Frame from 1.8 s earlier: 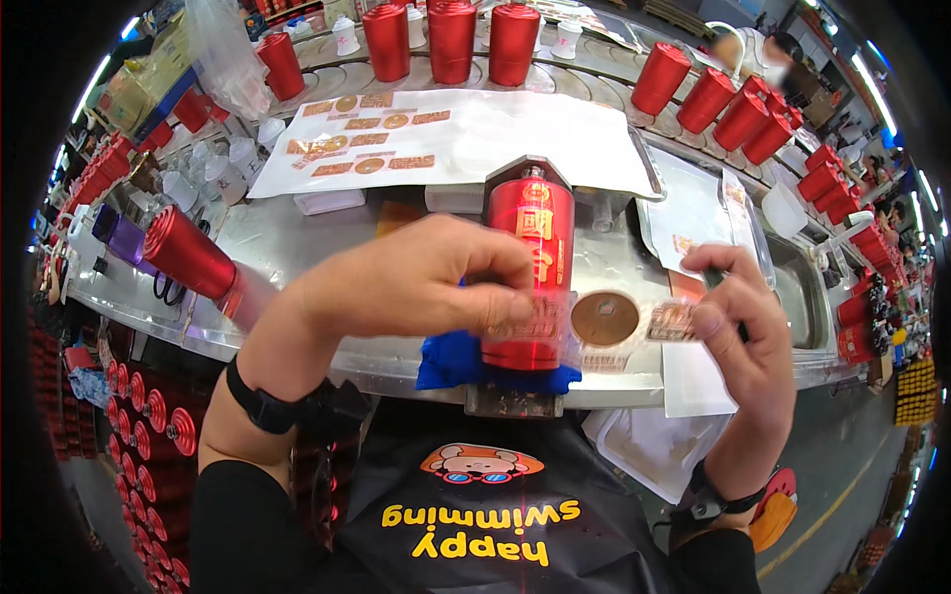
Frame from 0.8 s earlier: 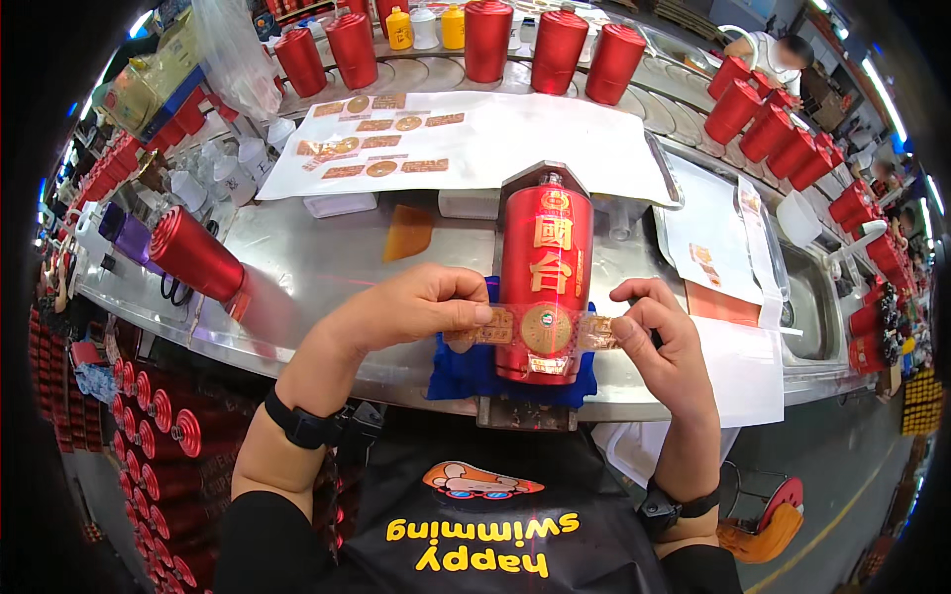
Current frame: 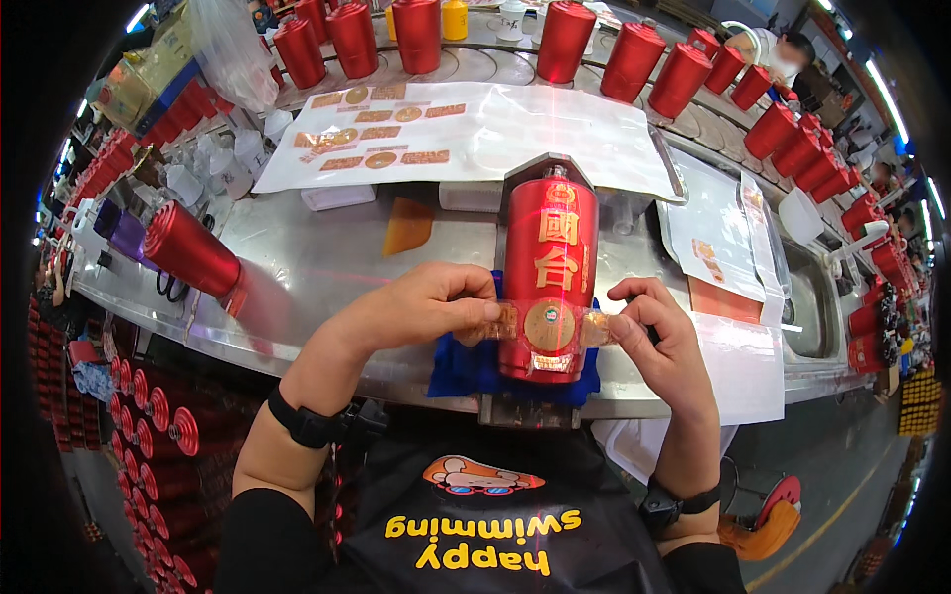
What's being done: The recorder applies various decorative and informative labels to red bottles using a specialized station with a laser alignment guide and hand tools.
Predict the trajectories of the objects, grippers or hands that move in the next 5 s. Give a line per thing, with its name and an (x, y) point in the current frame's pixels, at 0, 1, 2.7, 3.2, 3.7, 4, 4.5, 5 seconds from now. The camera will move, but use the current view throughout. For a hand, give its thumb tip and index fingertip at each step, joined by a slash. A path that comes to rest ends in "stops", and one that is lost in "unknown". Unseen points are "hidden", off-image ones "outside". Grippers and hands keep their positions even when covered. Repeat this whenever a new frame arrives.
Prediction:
gold label strip with round emblem: (550, 324) (555, 321) (564, 327) (568, 321) (545, 304) (550, 318) stops
dark green scraper: hidden (637, 354) (608, 393) (598, 400) (605, 400) (623, 364) hidden hidden
left hand: (498, 313)/(484, 324) (525, 370)/(518, 354) (534, 380)/(555, 370) (531, 381)/(551, 368) (544, 393)/(575, 372) (530, 390)/(553, 366) (529, 339)/(509, 281) (548, 316)/(500, 244)
right hand: (612, 324)/(618, 328) (598, 372)/(603, 341) (614, 378)/(610, 351) (603, 383)/(596, 360) (610, 382)/(603, 355) (616, 380)/(612, 344) (596, 372)/(574, 333) (580, 374)/(585, 315)

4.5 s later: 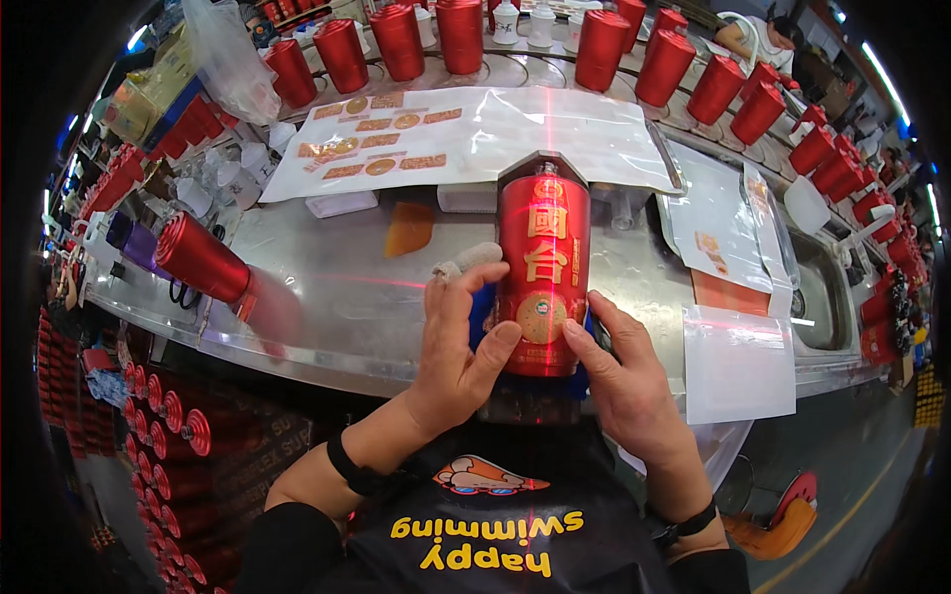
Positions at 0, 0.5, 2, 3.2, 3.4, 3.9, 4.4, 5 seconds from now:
left hand: (521, 334)/(500, 278) (540, 310)/(494, 243) (542, 311)/(494, 239) (517, 335)/(494, 251) (531, 320)/(497, 241) (520, 294)/(500, 237) unknown
right hand: (594, 366)/(566, 327) (577, 369)/(578, 309) unknown

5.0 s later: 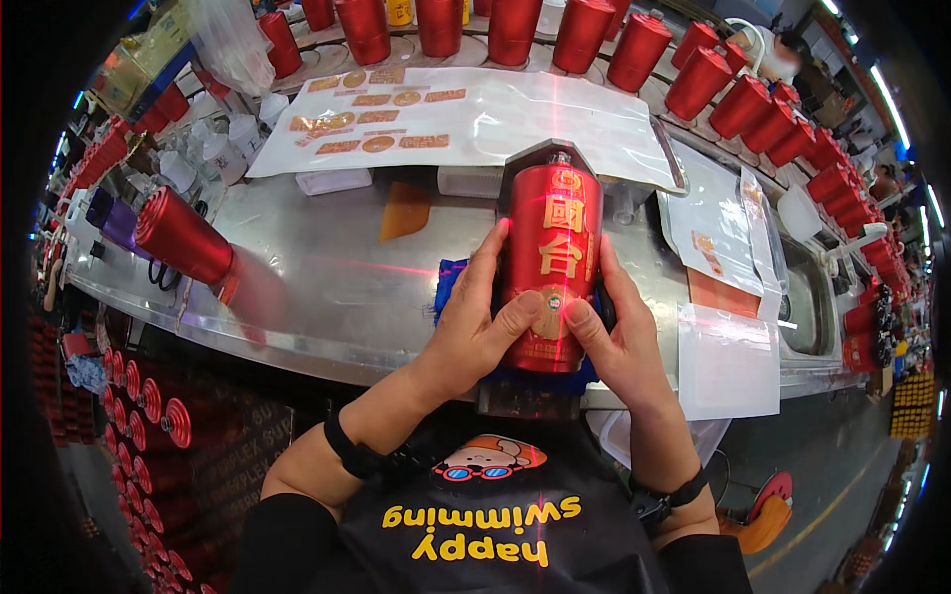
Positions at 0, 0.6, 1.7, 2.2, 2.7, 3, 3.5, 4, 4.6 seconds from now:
right hand: (566, 307)/(605, 242) (567, 344)/(605, 247) (560, 351)/(600, 256) (576, 345)/(606, 260) (575, 341)/(599, 264) (579, 334)/(599, 264) (583, 324)/(600, 262) (583, 324)/(600, 261) (554, 316)/(607, 235)

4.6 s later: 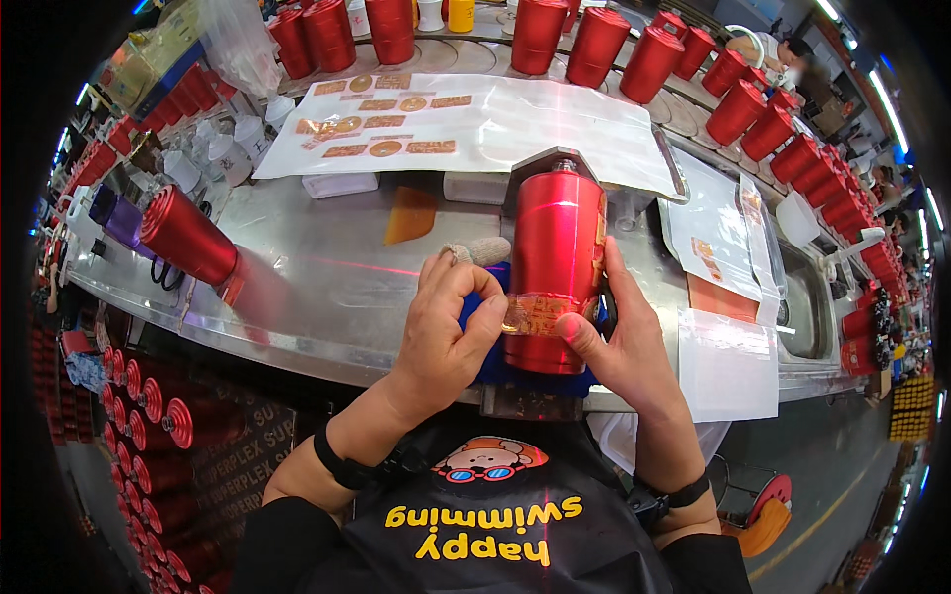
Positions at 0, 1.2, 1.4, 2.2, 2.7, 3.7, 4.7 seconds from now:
left hand: (497, 300)/(488, 298) (508, 301)/(490, 305) (514, 306)/(494, 309) (503, 323)/(497, 304) (530, 301)/(522, 294) (500, 298)/(487, 299) (513, 306)/(499, 314)
right hand: (558, 320)/(610, 241) (571, 305)/(611, 243) (586, 300)/(610, 245) unknown

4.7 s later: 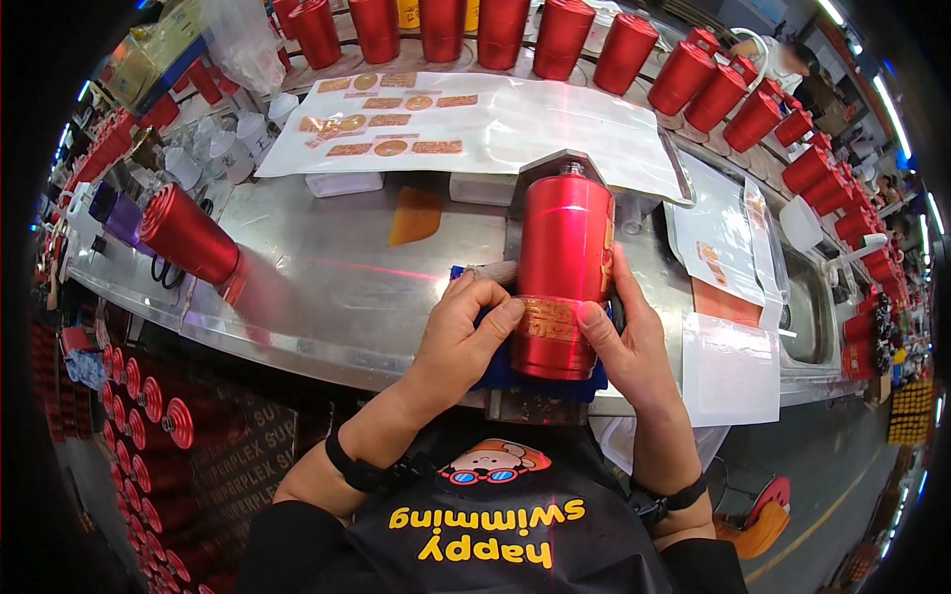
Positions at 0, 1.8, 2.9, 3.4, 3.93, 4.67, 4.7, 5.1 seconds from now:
gold label strip with round emblem: (556, 319) (561, 322) (559, 315) (554, 316) (554, 316) (583, 328) (583, 329) (560, 317)
dark green scraper: (615, 315) hidden hidden (644, 328) (623, 343) (644, 328) (643, 328) (636, 303)
left hand: (520, 308)/(505, 317) (536, 380)/(507, 296) (551, 376)/(525, 278) (549, 376)/(512, 273) (542, 371)/(512, 268) (564, 313)/(586, 299) (565, 313)/(585, 302) (528, 295)/(528, 251)
right hand: (581, 308)/(615, 246) (596, 307)/(617, 253) (608, 304)/(617, 254) (653, 308)/(660, 273) (618, 321)/(614, 300) (639, 318)/(632, 293) (643, 316)/(634, 290) (591, 322)/(605, 316)

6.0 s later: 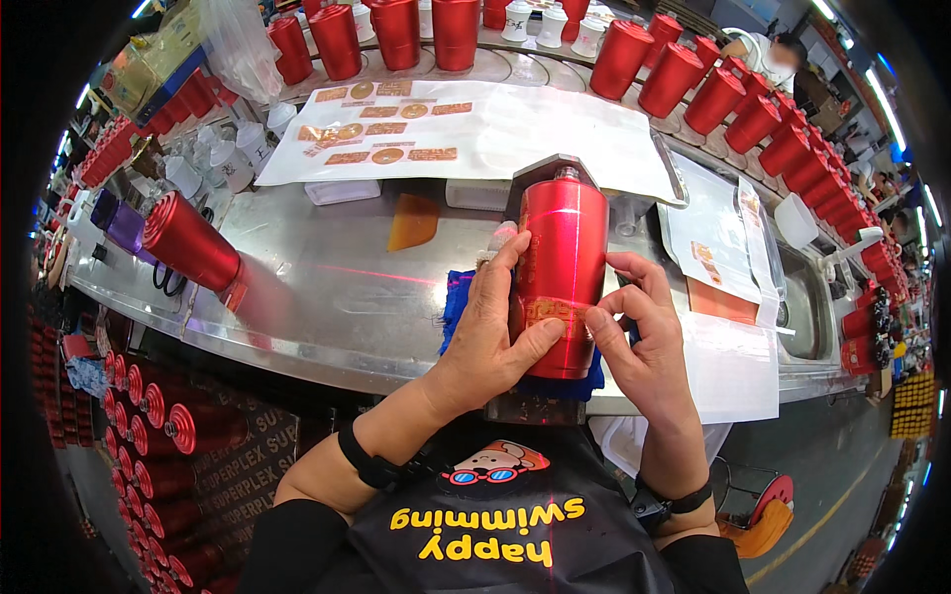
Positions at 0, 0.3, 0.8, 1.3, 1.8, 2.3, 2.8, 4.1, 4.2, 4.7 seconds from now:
left hand: (560, 326)/(521, 236) (535, 311)/(513, 245) (526, 300)/(509, 248) (556, 306)/(517, 231) (555, 321)/(517, 232) (570, 386)/(548, 291) (568, 383)/(557, 299) (537, 282)/(520, 238) (545, 290)/(517, 235) (568, 323)/(516, 232)
right hand: (591, 316)/(599, 321) (589, 322)/(600, 320) (548, 317)/(563, 307) (587, 314)/(597, 310) (593, 320)/(601, 321) (578, 328)/(587, 326) (595, 323)/(602, 327) (579, 330)/(588, 324) (584, 331)/(592, 325) (593, 324)/(600, 327)

